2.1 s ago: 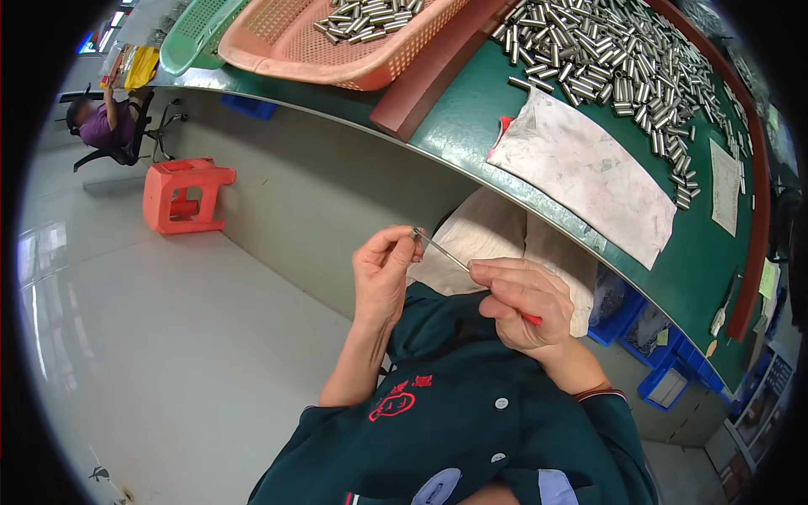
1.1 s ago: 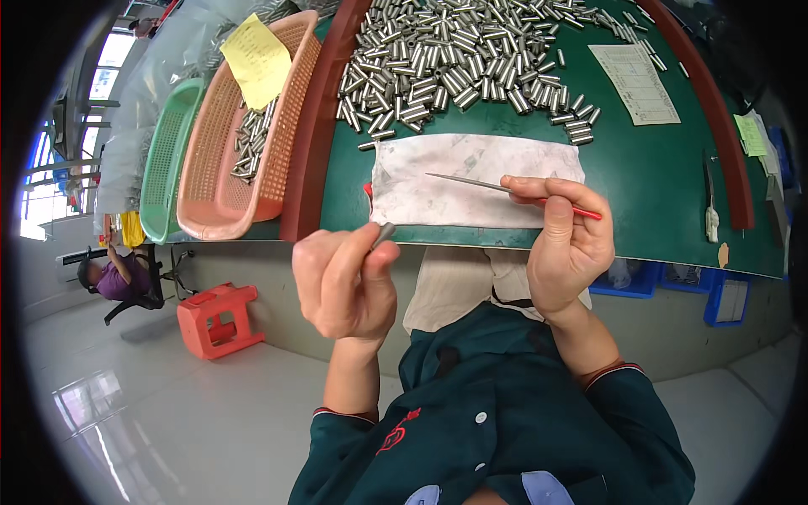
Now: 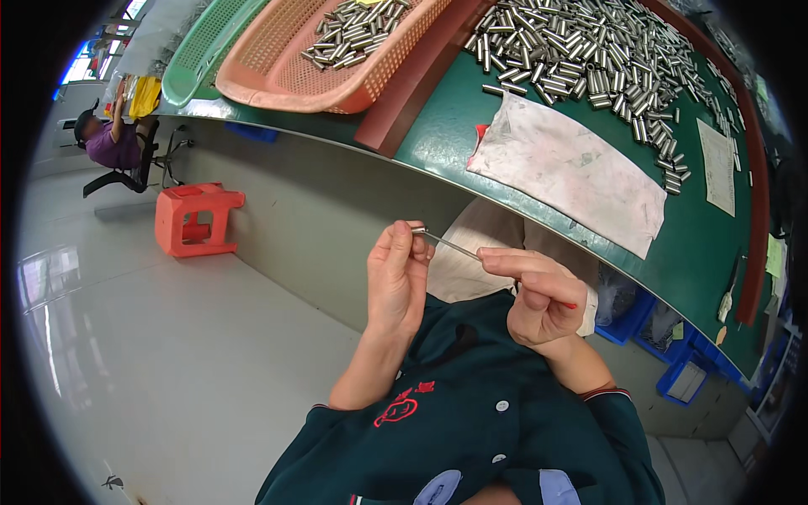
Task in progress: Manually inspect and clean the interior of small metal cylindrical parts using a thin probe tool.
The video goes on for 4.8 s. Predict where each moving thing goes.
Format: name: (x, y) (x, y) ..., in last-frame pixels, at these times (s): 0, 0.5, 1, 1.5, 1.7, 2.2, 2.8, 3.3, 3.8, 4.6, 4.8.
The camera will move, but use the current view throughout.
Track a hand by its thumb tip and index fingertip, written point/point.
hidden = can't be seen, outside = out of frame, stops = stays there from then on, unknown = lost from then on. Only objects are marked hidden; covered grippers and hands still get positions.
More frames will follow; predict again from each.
red-handled needle file: (492, 264) (483, 266) (450, 268) (456, 268) (452, 300) (445, 269) (433, 266) (434, 278) (452, 274) (481, 285) (467, 280)
small metal cylinder: (418, 230) (421, 231) (402, 231) (398, 231) (361, 222) (374, 227) (387, 233) (387, 233) (393, 237) (371, 241) (380, 236)
left hand: (392, 223)/(415, 225) (397, 228)/(412, 227) (393, 233)/(386, 231) (387, 236)/(382, 231) (344, 223)/(351, 222) (349, 220)/(367, 231) (368, 221)/(383, 237) (370, 221)/(384, 236) (375, 222)/(391, 235) (353, 222)/(363, 233) (356, 227)/(377, 228)
right hand: (520, 296)/(525, 276) (501, 297)/(510, 281) (474, 291)/(467, 288) (477, 289)/(479, 278) (476, 314)/(478, 315) (463, 290)/(470, 286) (446, 287)/(453, 281) (451, 301)/(448, 299) (465, 299)/(474, 286) (528, 321)/(532, 296) (486, 317)/(500, 298)

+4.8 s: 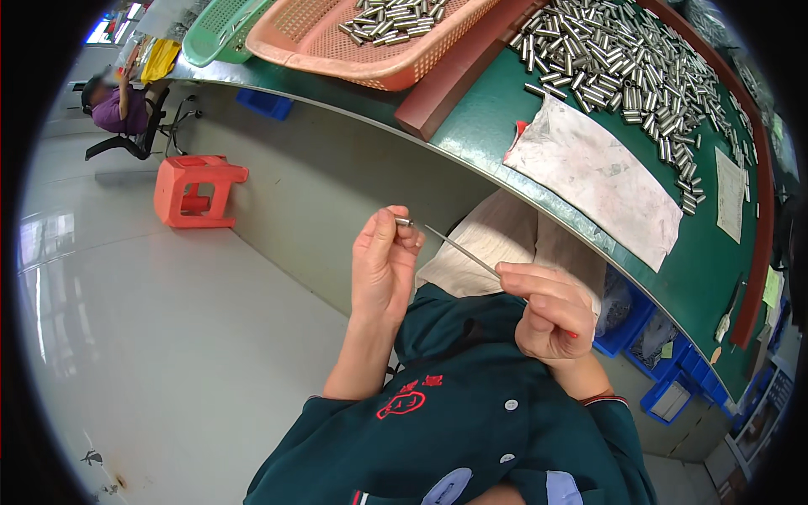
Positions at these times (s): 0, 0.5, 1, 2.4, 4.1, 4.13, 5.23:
red-handled needle file: (499, 275) (478, 266) (477, 261) (654, 204) (658, 214) stops
small metal cylinder: (403, 222) (414, 224) (419, 220) (490, 206) (434, 214) (434, 214) (446, 221)
left hand: (378, 210)/(400, 214) (388, 217)/(407, 215) (394, 219)/(411, 215) (475, 208)/(467, 193) (421, 216)/(422, 207) (421, 215)/(423, 207) (436, 222)/(442, 212)
right hand: (514, 315)/(531, 297) (485, 299)/(498, 288) (480, 292)/(492, 280) (697, 230)/(691, 217) (703, 239)/(694, 224) stops

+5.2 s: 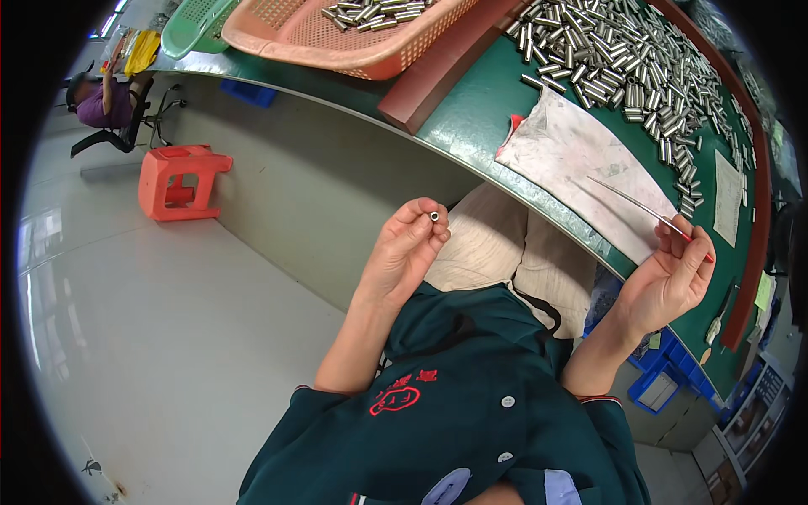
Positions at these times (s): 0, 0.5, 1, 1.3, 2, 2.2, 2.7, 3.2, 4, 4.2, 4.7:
red-handled needle file: (656, 216) (649, 227) (641, 239) (636, 246) (518, 250) (518, 252) (532, 260) (577, 266) (668, 251) (659, 250) (666, 262)
small metal cylinder: (433, 217) (438, 213) (439, 213) (439, 218) (447, 240) (450, 242) (432, 228) (434, 224) (461, 228) (492, 217) (591, 163)
left hand: (423, 219)/(429, 208) (426, 216)/(433, 205) (426, 218)/(430, 206) (424, 220)/(431, 208) (437, 242)/(437, 229) (434, 244)/(437, 232) (415, 225)/(429, 228) (427, 234)/(428, 216) (448, 231)/(445, 223) (482, 221)/(476, 208) (585, 152)/(586, 141)

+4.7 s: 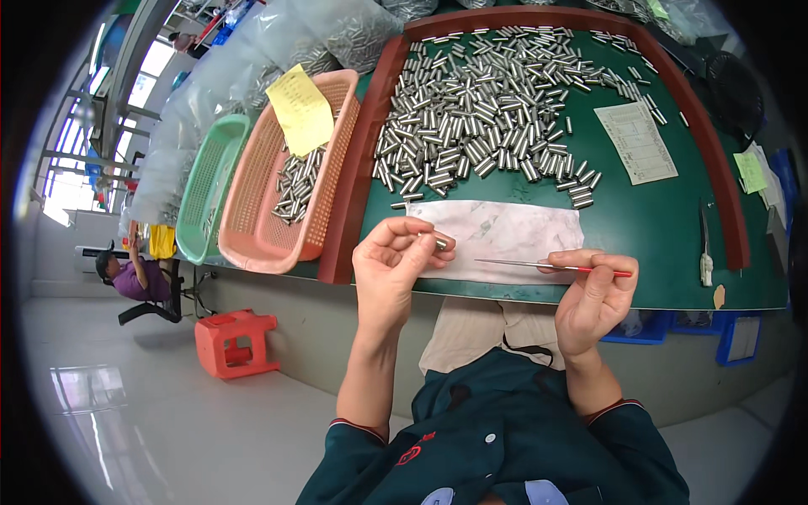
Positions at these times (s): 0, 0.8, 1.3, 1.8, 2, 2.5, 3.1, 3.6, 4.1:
red-handled needle file: (553, 266) (550, 272) (550, 273) (549, 271) (549, 271) (548, 273) (417, 333) (399, 340) (388, 324)
small metal cylinder: (439, 244) (439, 210) hidden hidden hidden hidden hidden hidden hidden
small metal cylinder: hidden hidden hidden hidden hidden (375, 277) (381, 320) (381, 326) (367, 316)
left hand: (428, 241)/(427, 232) (432, 213)/(445, 188) (297, 199)/(289, 186) (443, 196)/(438, 182) (443, 188)/(439, 177) (360, 269)/(369, 257) (369, 321)/(370, 309) (377, 327)/(375, 320) (369, 324)/(364, 321)
right hand: (601, 266)/(595, 259) (587, 275)/(582, 268) (570, 274)/(575, 269) (569, 272)/(572, 270) (569, 271)/(573, 270) (584, 278)/(583, 269) (445, 343)/(444, 331) (418, 349)/(417, 338) (405, 327)/(393, 322)

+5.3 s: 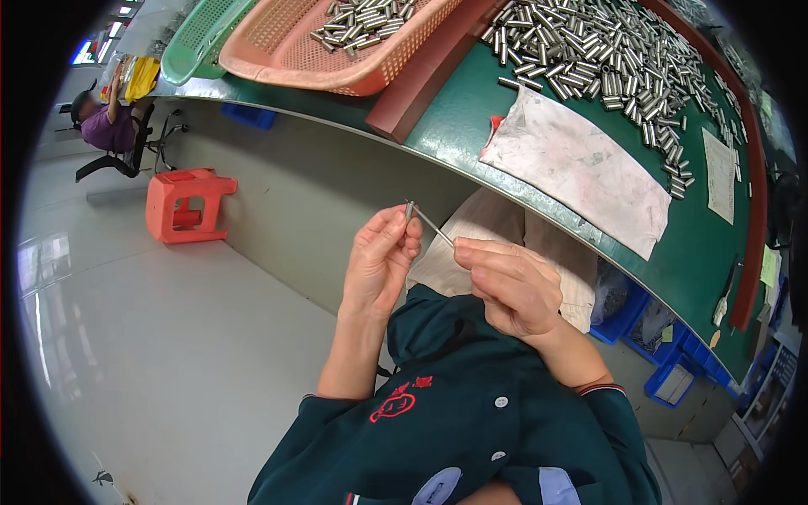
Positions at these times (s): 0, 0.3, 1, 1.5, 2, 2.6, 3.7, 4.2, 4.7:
red-handled needle file: (456, 247) (457, 250) (461, 251) (457, 252) (453, 255) (454, 256) (454, 260) (466, 249) (490, 245)
small metal cylinder: (409, 211) (404, 208) (401, 211) (409, 217) (401, 221) (404, 222) (385, 219) (391, 228) (390, 236)
left hand: (392, 214)/(406, 210) (388, 211)/(402, 207) (390, 218)/(392, 205) (401, 224)/(400, 213) (395, 223)/(392, 213) (385, 220)/(400, 223) (364, 219)/(377, 223) (370, 223)/(382, 234) (370, 228)/(382, 237)
right hand: (461, 280)/(472, 267) (466, 285)/(477, 271) (473, 278)/(479, 269) (461, 281)/(472, 269) (468, 286)/(470, 269) (489, 283)/(477, 285) (463, 294)/(466, 281) (497, 256)/(490, 251) (539, 262)/(533, 253)

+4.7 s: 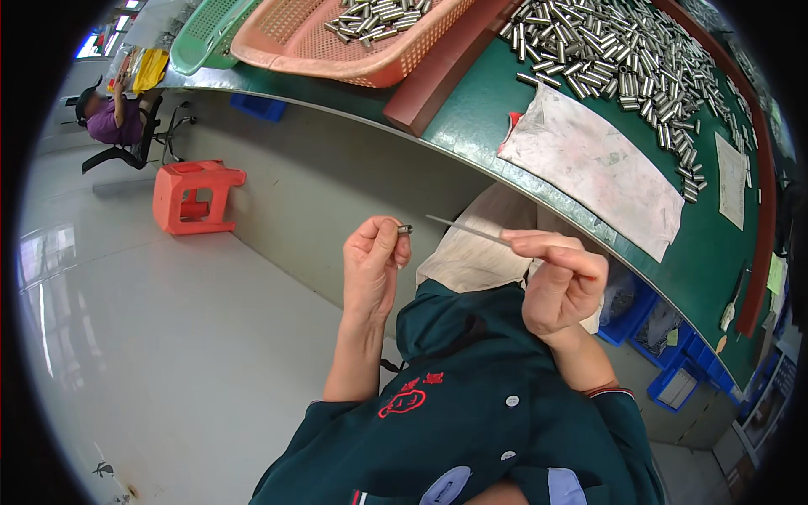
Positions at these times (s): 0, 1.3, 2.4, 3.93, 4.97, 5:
red-handled needle file: (509, 242) (474, 254) (601, 255) (647, 209) (587, 257) (576, 262)
small metal cylinder: (404, 230) (414, 225) (445, 180) (439, 224) (461, 228) (461, 228)
left hand: (384, 221)/(396, 231) (395, 214)/(411, 240) (419, 174)/(426, 172) (432, 198)/(429, 236) (446, 207)/(453, 239) (446, 209)/(455, 236)
right hand: (557, 261)/(552, 252) (501, 271)/(501, 264) (636, 309)/(648, 288) (700, 239)/(692, 213) (657, 330)/(655, 291) (638, 327)/(640, 294)

